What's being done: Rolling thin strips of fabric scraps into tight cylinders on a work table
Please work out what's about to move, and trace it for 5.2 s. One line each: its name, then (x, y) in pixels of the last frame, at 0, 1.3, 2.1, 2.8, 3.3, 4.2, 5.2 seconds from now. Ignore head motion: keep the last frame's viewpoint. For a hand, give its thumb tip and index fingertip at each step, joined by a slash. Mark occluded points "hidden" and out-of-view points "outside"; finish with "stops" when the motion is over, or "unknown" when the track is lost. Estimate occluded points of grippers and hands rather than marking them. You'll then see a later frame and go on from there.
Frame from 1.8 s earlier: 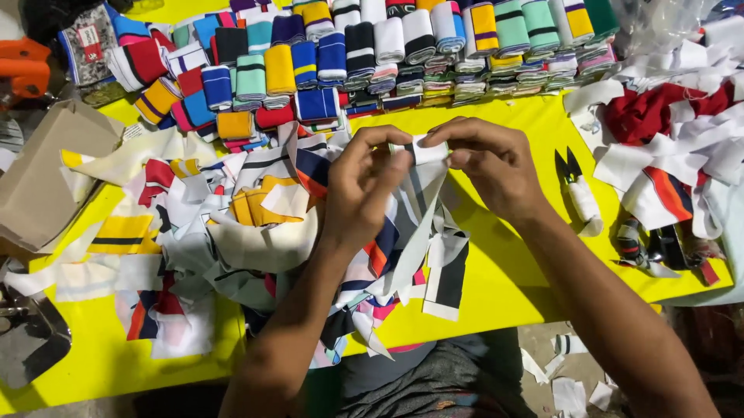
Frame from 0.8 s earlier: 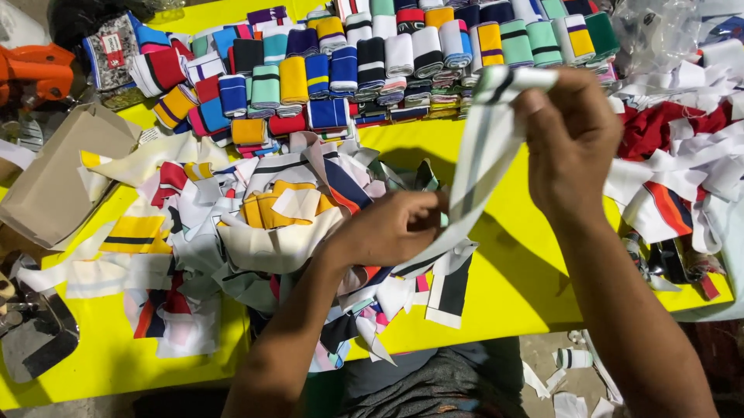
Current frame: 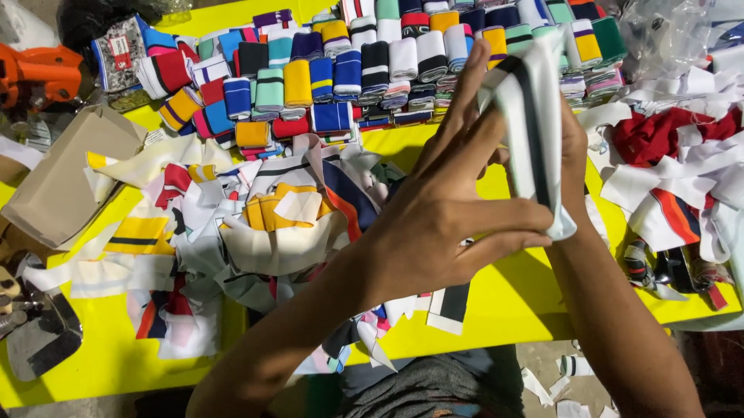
white fabric strip with black stripe and mint edge: (532, 122) (497, 120) (516, 99) (436, 156) (437, 169) (429, 160) (425, 165)
left hand: (552, 230)/(551, 227) (443, 185)/(435, 168) (475, 226)/(446, 226) (418, 165)/(418, 150) (413, 174)/(421, 161) (421, 168)/(420, 156) (419, 174)/(415, 149)
right hand: (506, 121)/(509, 91) (519, 126)/(520, 109) (536, 105)/(541, 98) (451, 167)/(446, 145) (457, 169)/(449, 153) (445, 172)/(435, 153) (452, 170)/(440, 150)

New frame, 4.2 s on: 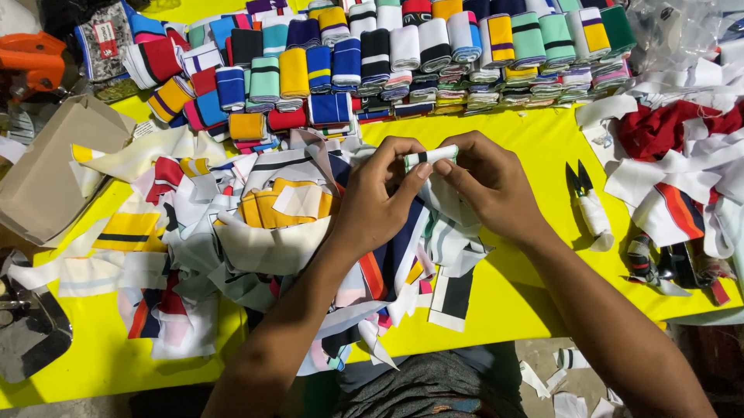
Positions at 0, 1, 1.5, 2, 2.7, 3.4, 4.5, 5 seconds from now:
left hand: (423, 167)/(422, 154) (422, 173)/(417, 147) (429, 168)/(422, 153) (427, 174)/(423, 154) (425, 171)/(415, 146) (424, 171)/(417, 157) (391, 154)/(414, 136) (427, 175)/(417, 157)
right hand: (446, 171)/(437, 151) (454, 169)/(443, 149) (446, 168)/(438, 147) (453, 168)/(443, 150) (443, 174)/(438, 162) (441, 174)/(430, 156) (469, 171)/(448, 156) (436, 166)/(428, 158)

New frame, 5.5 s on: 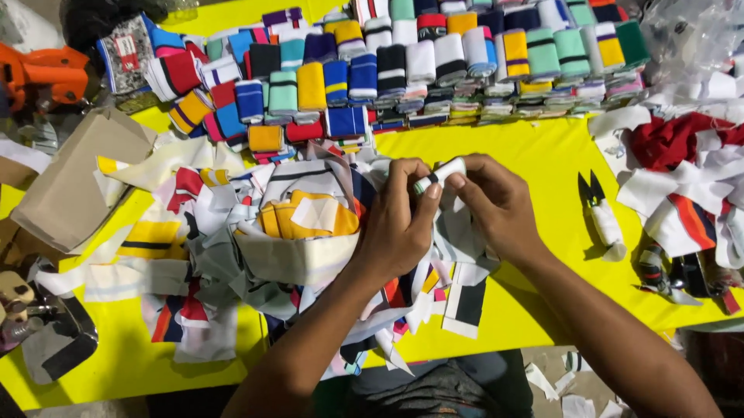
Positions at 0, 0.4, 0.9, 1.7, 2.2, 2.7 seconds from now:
left hand: (436, 186)/(431, 177) (430, 179)/(427, 168) (434, 188)/(427, 166) (428, 185)/(427, 178) (433, 179)/(433, 169) (415, 191)/(432, 173)
right hand: (455, 183)/(443, 172) (459, 179)/(450, 162) (463, 182)/(459, 170) (453, 185)/(444, 169) (454, 185)/(446, 164) (464, 179)/(455, 165)

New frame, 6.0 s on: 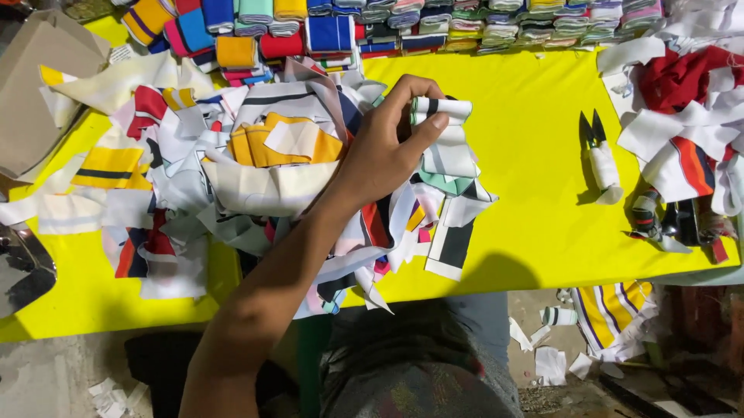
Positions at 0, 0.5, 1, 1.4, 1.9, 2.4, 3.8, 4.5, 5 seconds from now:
white fabric strip with black stripe and mint edge: (442, 114) (443, 106) (426, 102) (426, 94) (438, 89) (449, 99) (438, 93) (431, 95) (440, 95)
left hand: (442, 121)/(440, 102) (441, 112)/(441, 95) (428, 108)/(428, 91) (425, 101)/(424, 78) (430, 99)/(429, 76) (425, 107)/(436, 82) (424, 104)/(421, 85) (426, 94)/(418, 33) (429, 104)/(428, 82)

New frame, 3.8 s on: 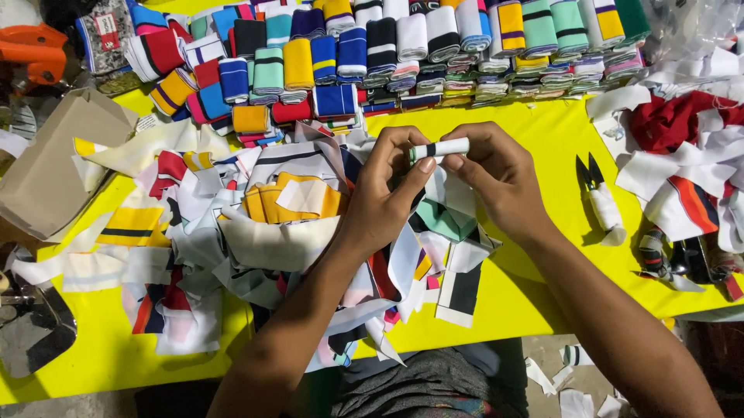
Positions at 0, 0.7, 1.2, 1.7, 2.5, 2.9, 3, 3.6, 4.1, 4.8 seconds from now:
left hand: (426, 163)/(422, 145) (427, 158)/(417, 100) (431, 162)/(428, 141) (435, 164)/(426, 142) (435, 168)/(432, 145) (425, 162)/(434, 148) (414, 149)/(430, 142) (450, 177)/(434, 142) (433, 169)/(430, 152) (410, 149)/(429, 115)
right hand: (458, 160)/(448, 137) (451, 164)/(444, 149) (454, 159)/(450, 128) (454, 161)/(445, 136) (474, 147)/(466, 124) (471, 150)/(465, 128) (468, 155)/(460, 133) (452, 167)/(439, 147) (455, 163)/(445, 140) (462, 166)/(446, 140)

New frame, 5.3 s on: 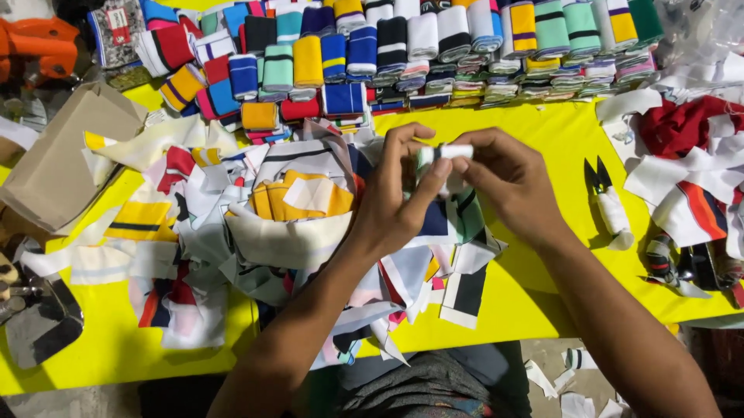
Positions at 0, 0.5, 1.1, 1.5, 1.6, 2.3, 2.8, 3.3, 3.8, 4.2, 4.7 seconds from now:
white fabric strip with black stripe and mint edge: (444, 158) (444, 162) (453, 164) (447, 161) (451, 148) (324, 61) (327, 55) (332, 61) stops
left hand: (447, 169)/(432, 141) (444, 170)/(436, 156) (432, 164)/(427, 141) (439, 168)/(432, 144) (436, 164)/(428, 135) (333, 98)/(308, 76) (338, 97)/(329, 73) (347, 100)/(341, 65) (353, 99)/(341, 59) (346, 97)/(337, 46) (418, 181)/(430, 148)
right hand: (457, 169)/(445, 148) (458, 172)/(447, 149) (465, 176)/(452, 156) (464, 160)/(454, 139) (464, 155)/(469, 123) (328, 43)/(311, 38) (333, 47)/(332, 37) (359, 75)/(364, 66) (363, 83)/(364, 70) (376, 101)/(364, 65) (414, 241)/(398, 208)

